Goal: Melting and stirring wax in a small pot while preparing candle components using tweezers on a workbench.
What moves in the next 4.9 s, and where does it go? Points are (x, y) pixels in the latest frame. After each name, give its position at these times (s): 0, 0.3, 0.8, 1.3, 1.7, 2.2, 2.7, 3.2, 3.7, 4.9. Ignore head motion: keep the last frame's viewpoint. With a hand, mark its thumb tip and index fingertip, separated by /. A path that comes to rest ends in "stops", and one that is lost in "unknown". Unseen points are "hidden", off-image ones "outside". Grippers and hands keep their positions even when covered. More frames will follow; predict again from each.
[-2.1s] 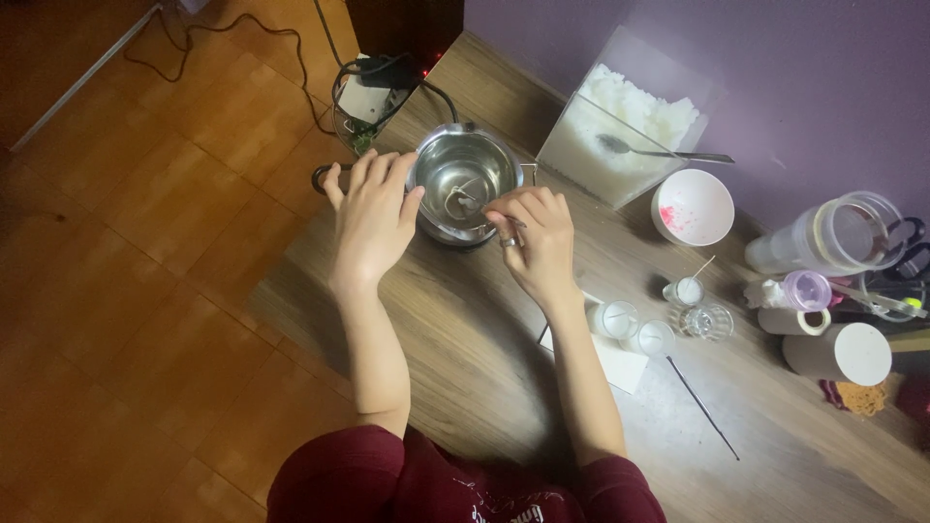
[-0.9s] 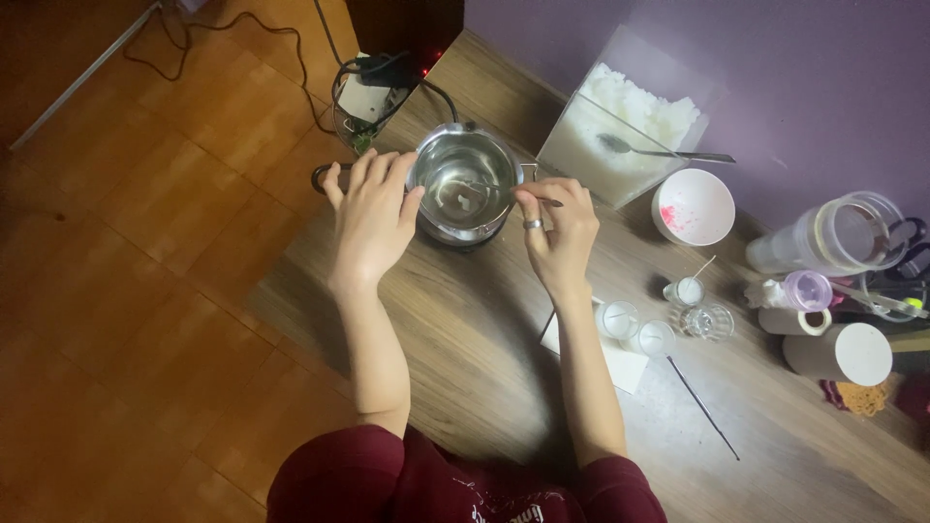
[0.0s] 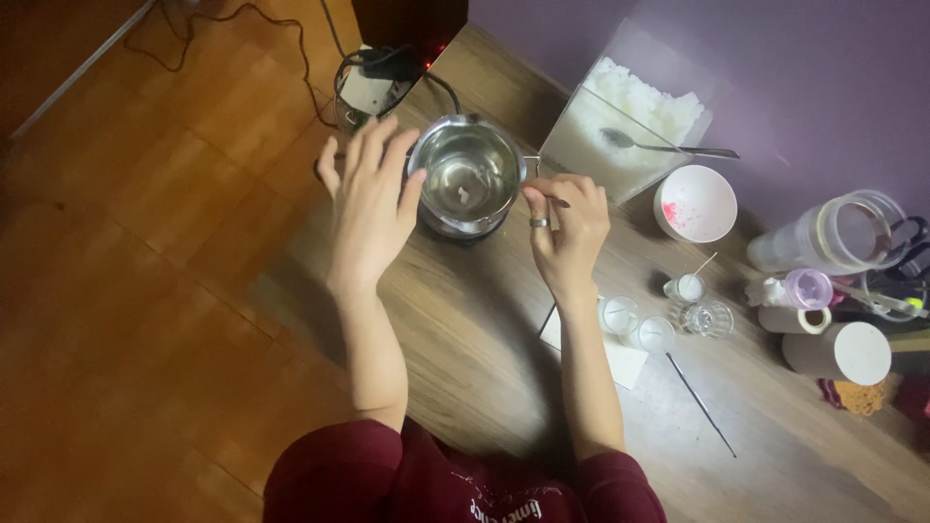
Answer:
thin metal stirring spoon: (523, 189) (526, 189) (535, 214) (533, 215) (523, 206) (523, 205) (525, 198) (514, 174) (492, 185) (493, 180)
left hand: (423, 168)/(417, 139) (450, 245)/(453, 242) (482, 235)/(384, 211) (464, 235)/(383, 211) (468, 236)/(386, 206) (476, 235)/(385, 201) (456, 244)/(380, 203) (434, 156)/(441, 150) (420, 149)/(428, 127) (404, 195)/(392, 137)
right hand: (529, 184)/(526, 191) (530, 191)/(526, 193) (560, 236)/(544, 230) (557, 235)/(542, 232) (541, 222)/(534, 220) (539, 219)/(532, 217) (547, 214)/(539, 212) (522, 167)/(522, 176) (493, 179)/(494, 189) (492, 181)/(491, 183)

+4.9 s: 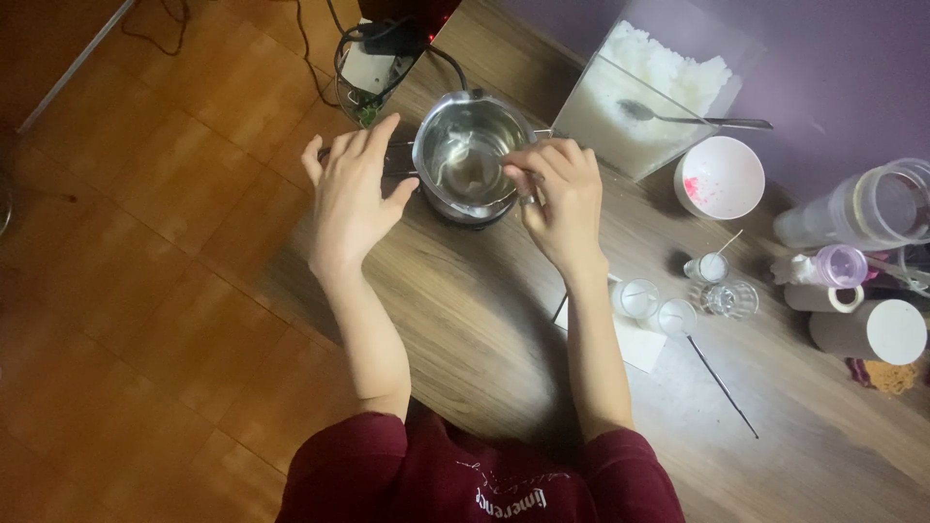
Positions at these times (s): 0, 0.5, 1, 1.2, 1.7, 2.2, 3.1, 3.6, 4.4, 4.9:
steel melting pot with black handle: (472, 154) (474, 155) (527, 206) (547, 261) (558, 306) (558, 315) (552, 308) (556, 316) (585, 323) (596, 325)
thin metal stirring spoon: (504, 161) (529, 172) (591, 232) (602, 282) (614, 317) (595, 311) (569, 329) stops
small glass candle jar: (634, 298) (634, 298) (634, 298) (634, 298) (634, 298) (634, 298) (634, 298) (638, 301) (671, 252) (664, 250)
left hand: (411, 181)/(396, 119) (415, 187)/(401, 151) (447, 224)/(447, 184) (469, 274)/(473, 235) (490, 310)/(492, 277) (490, 317)/(496, 286) (486, 311)/(491, 280) (487, 317)/(492, 287) (521, 317)/(519, 285) (523, 316)/(534, 286)
right hand: (504, 163)/(503, 166) (539, 175)/(532, 182) (616, 252)/(604, 253) (620, 301)/(616, 299) (654, 334)/(648, 335) (614, 327)/(609, 329) (634, 360)/(644, 337) (634, 323)/(635, 261) (651, 274)/(687, 213) (658, 330)/(692, 278)

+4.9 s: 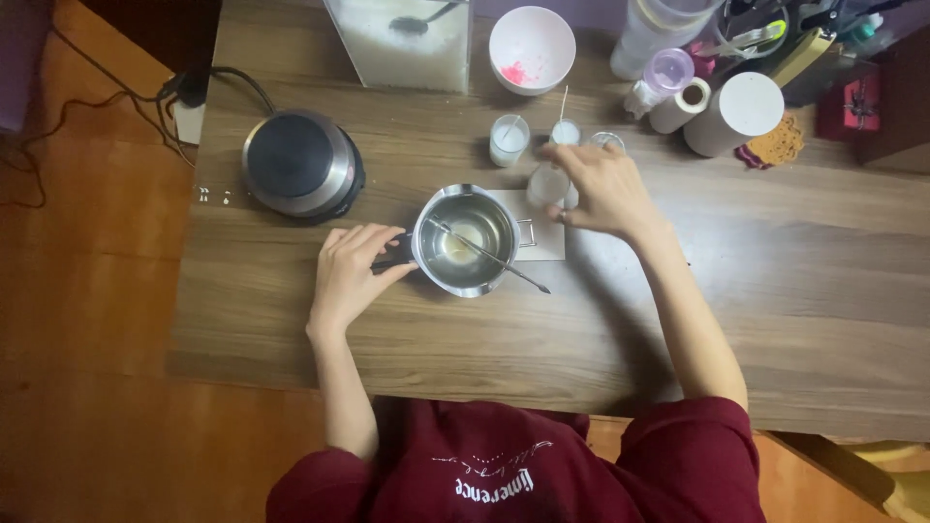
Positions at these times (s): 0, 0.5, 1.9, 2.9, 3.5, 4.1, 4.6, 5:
steel melting pot with black handle: (465, 240) (483, 225) (486, 217) stops
thin metal stirring spoon: (490, 256) (490, 256) (512, 233) (495, 228) (501, 239) (501, 234) (503, 230) (529, 204)
small glass candle jar: (549, 186) (543, 159) (536, 156) stops
left hand: (412, 267)/(405, 235) (432, 253)/(422, 221) stops
right hand: (546, 215)/(546, 152) (555, 190)/(554, 129) (508, 220)/(517, 229) (488, 222)/(499, 228) (495, 229)/(507, 239) (498, 229)/(508, 239) (502, 222)/(509, 227) (548, 179)/(551, 178)

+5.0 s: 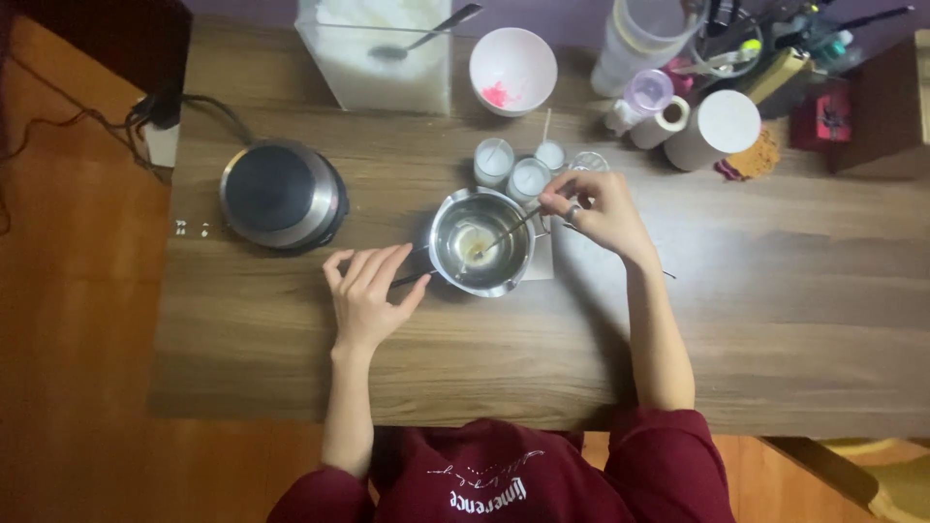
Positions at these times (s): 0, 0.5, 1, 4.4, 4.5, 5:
thin metal stirring spoon: (520, 222) (509, 231) (503, 234) stops

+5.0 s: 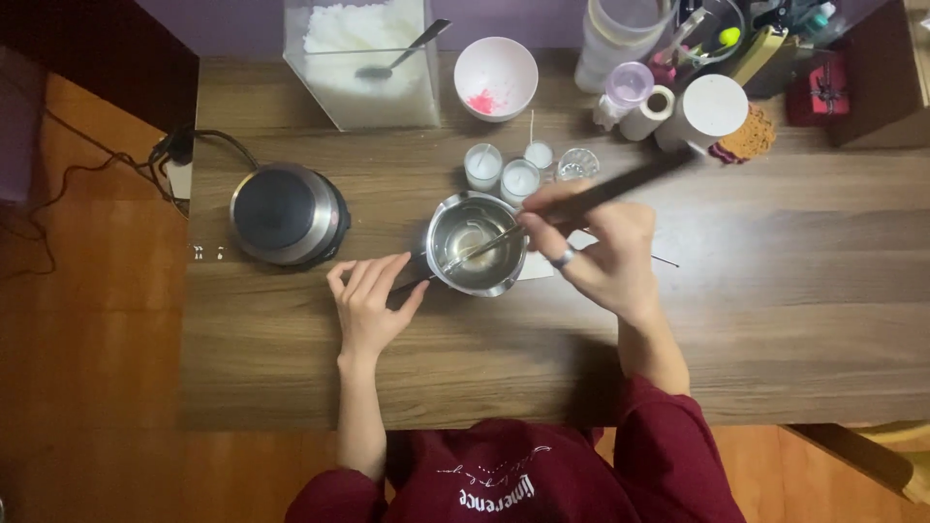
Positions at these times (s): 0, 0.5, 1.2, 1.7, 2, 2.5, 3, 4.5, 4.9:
long metal tweezers: (599, 192) (610, 200) (563, 196) (536, 254) (608, 233) (583, 192) (555, 195) (612, 180) (625, 186)
left hand: (426, 280)/(411, 257) (422, 276)/(408, 254) (437, 256)/(437, 243) (442, 263)/(445, 262) (448, 271)/(431, 250) (419, 264)/(412, 254) stops
right hand: (523, 215)/(525, 195) (563, 215)/(558, 214) (617, 177)/(627, 135) (504, 275)/(519, 247) (529, 250)/(526, 236) (556, 207)/(560, 218) (541, 211)/(542, 224) (571, 198)/(574, 195) (579, 200)/(577, 199)

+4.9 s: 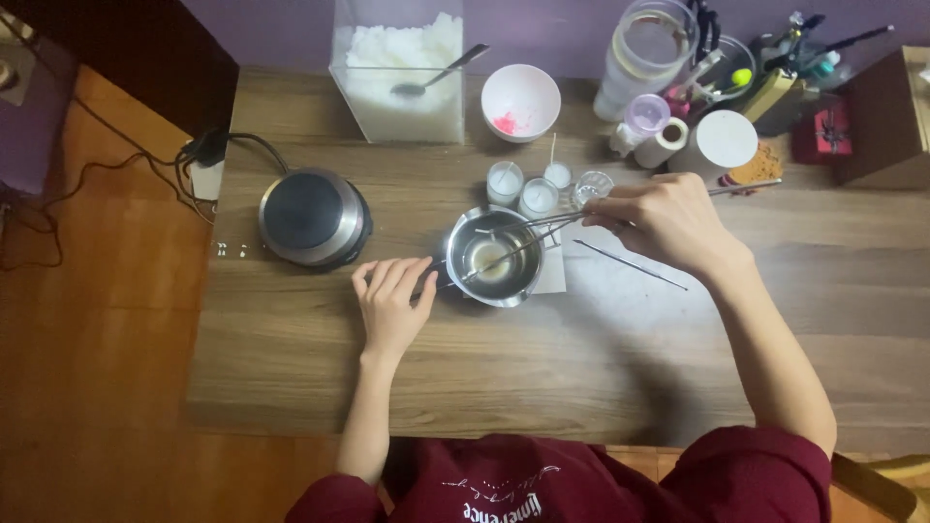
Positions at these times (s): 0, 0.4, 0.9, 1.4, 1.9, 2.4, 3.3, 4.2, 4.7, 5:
steel melting pot with black handle: (493, 256) (493, 256) (493, 256) (493, 256) (493, 256) (493, 256) (477, 264) (447, 251) (448, 246) (468, 253)
long metal tweezers: (639, 205) (629, 218) (633, 205) (631, 207) (627, 210) (628, 211) (626, 215) (646, 234) (684, 252) (680, 252)
short white wick piece: (485, 232) (490, 236) (492, 224) (488, 225) (484, 232) (488, 233) (489, 234) (508, 247) (560, 247) (557, 248)
left hand: (434, 273)/(431, 263) (434, 274)/(431, 264) (434, 275)/(430, 266) (435, 276)/(431, 267) (434, 277)/(430, 268) (450, 293)/(432, 266) (429, 303)/(415, 279) (409, 294)/(386, 276) (414, 290)/(388, 273) (430, 294)/(406, 274)
right hand: (595, 216)/(593, 215) (586, 227)/(586, 227) (594, 212)/(593, 213) (590, 213)/(589, 214) (586, 216)/(586, 219) (590, 216)/(588, 216) (592, 219)/(591, 220) (616, 239)/(622, 233) (659, 253)/(661, 248) (655, 252)/(659, 248)

